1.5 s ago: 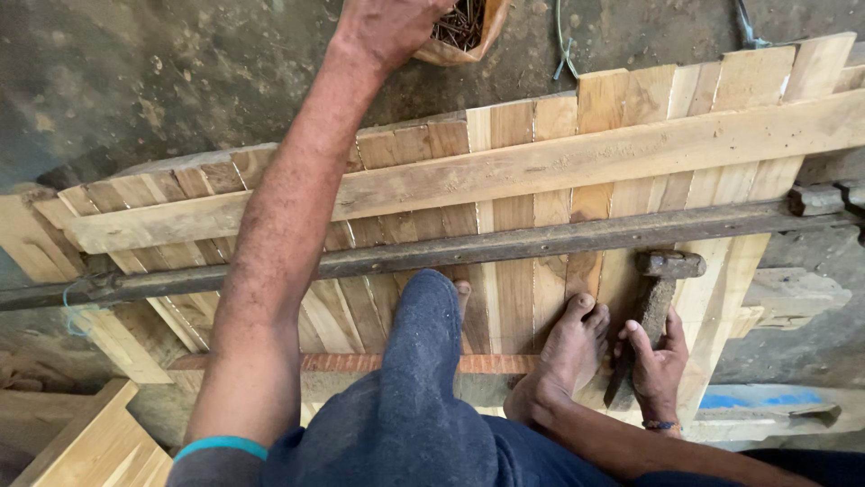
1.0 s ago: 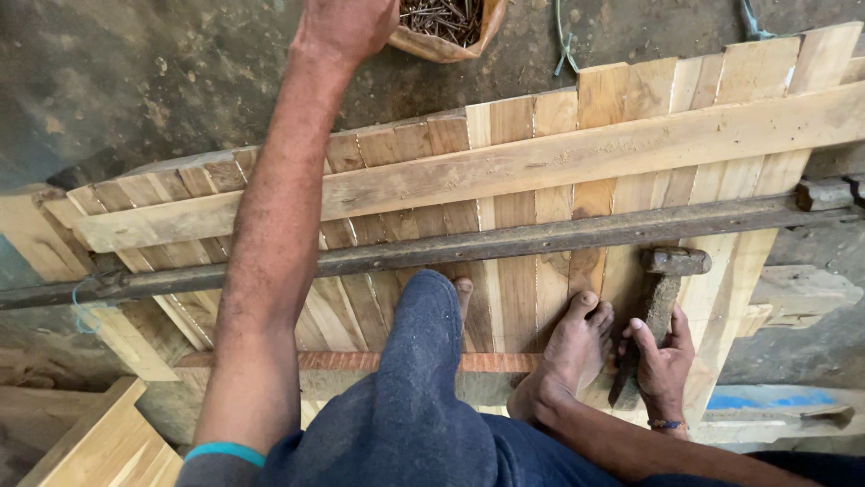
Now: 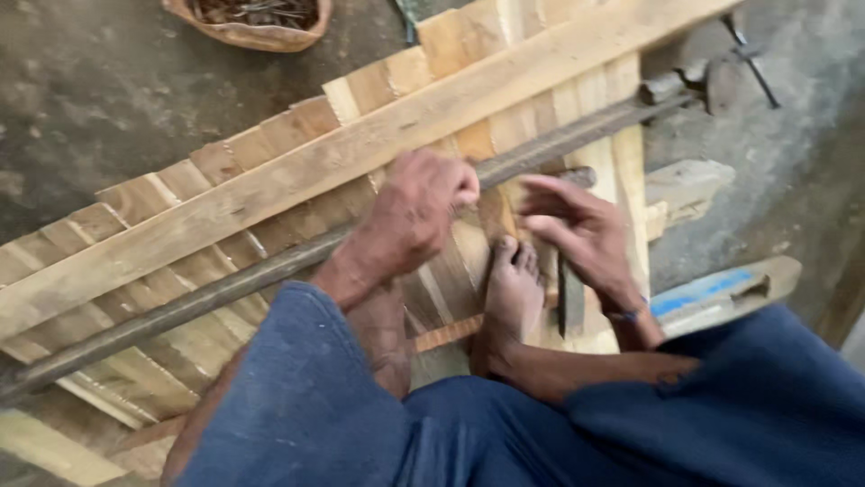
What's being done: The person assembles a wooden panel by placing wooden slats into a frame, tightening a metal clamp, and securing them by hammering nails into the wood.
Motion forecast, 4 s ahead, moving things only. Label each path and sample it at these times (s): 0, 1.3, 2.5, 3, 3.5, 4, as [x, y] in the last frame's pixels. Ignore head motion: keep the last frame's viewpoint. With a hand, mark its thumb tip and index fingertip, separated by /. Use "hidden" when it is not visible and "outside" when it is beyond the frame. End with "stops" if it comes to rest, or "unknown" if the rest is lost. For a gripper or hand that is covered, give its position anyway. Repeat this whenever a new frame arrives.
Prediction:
wooden-handled hammer: [572, 227] [572, 227] [591, 133] [546, 110] [608, 112] [593, 116]
small metal nail: hidden [495, 226] [503, 84] [497, 82] hidden hidden
left hand: [464, 190]/[460, 193] [493, 227]/[490, 219] [509, 82]/[499, 78] [501, 85]/[493, 76] [472, 78]/[479, 63] [404, 95]/[389, 58]
right hand: [535, 222]/[533, 189] [508, 227]/[500, 228] [585, 191]/[617, 147] [557, 168]/[583, 111] [582, 169]/[623, 117] [573, 169]/[615, 122]

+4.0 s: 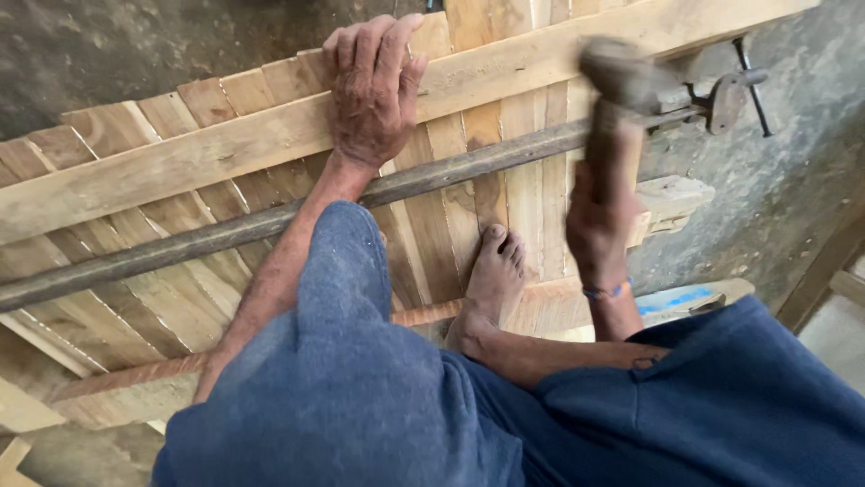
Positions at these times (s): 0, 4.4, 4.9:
wooden-handled hammer: [615, 111] [556, 217] [558, 216]
right hand: [579, 164]/[630, 122] [541, 239]/[558, 206] [543, 239]/[558, 208]

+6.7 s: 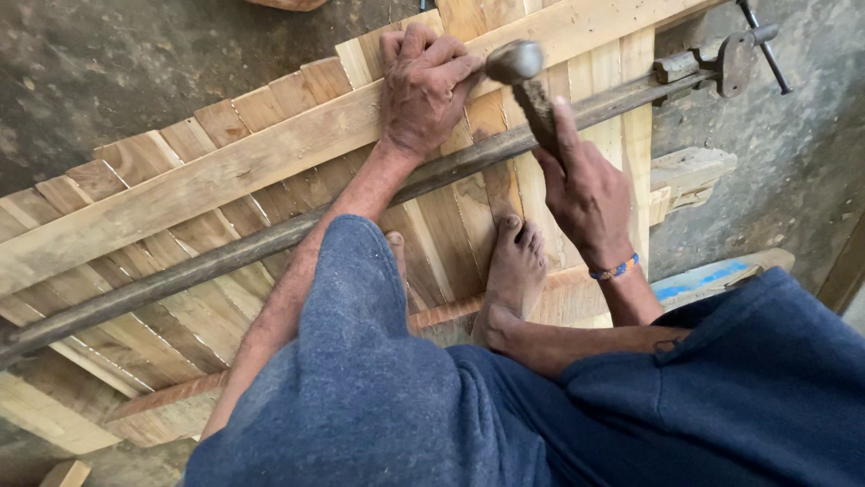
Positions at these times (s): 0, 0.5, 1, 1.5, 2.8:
wooden-handled hammer: [532, 97] [563, 98] [629, 90] [648, 106] [576, 118]
left hand: [486, 73]/[482, 64] [488, 73]/[482, 67] [385, 50]/[380, 26] [369, 52]/[351, 20] [374, 54]/[367, 22]
right hand: [542, 153]/[572, 96] [556, 155]/[586, 107] [586, 157]/[645, 107] [588, 160]/[640, 113] [555, 168]/[579, 126]

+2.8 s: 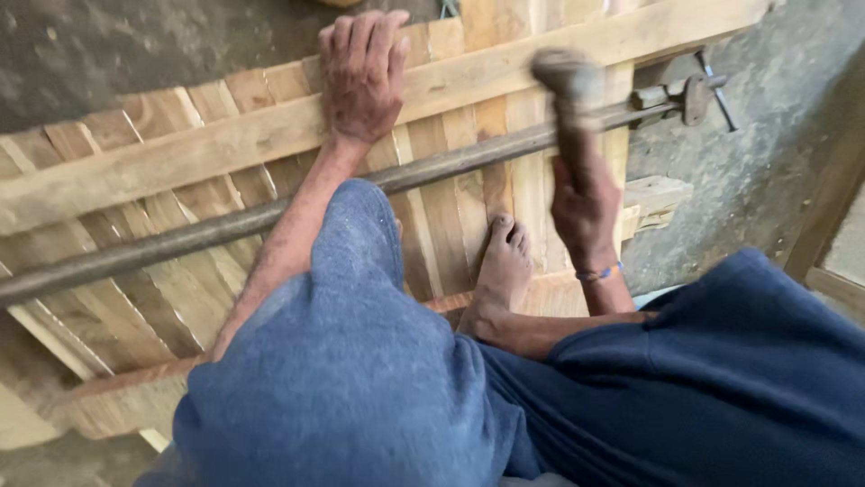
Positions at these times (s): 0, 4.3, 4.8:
wooden-handled hammer: [572, 111] [529, 168] [530, 167]
right hand: [551, 158]/[576, 114] [524, 199]/[540, 157] [523, 197]/[540, 156]

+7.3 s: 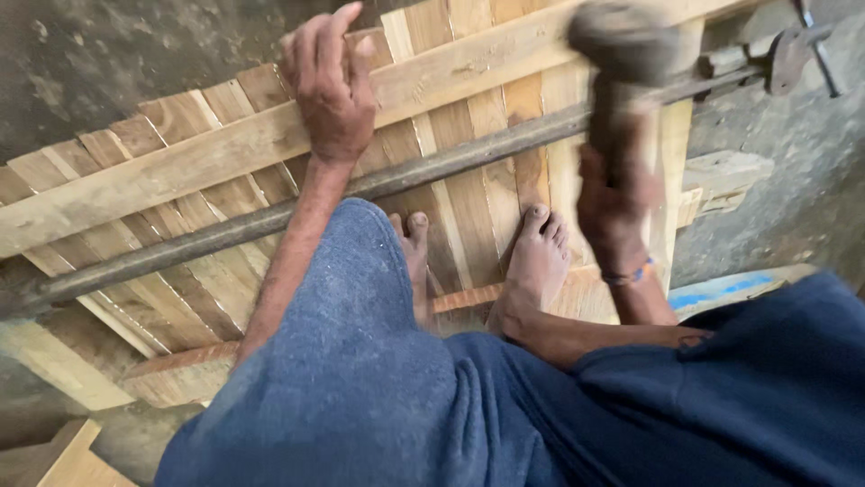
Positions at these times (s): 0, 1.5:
wooden-handled hammer: [619, 87] [525, 112]
left hand: [377, 45]/[367, 13] [374, 56]/[370, 32]
right hand: [578, 151]/[623, 101] [551, 170]/[560, 121]

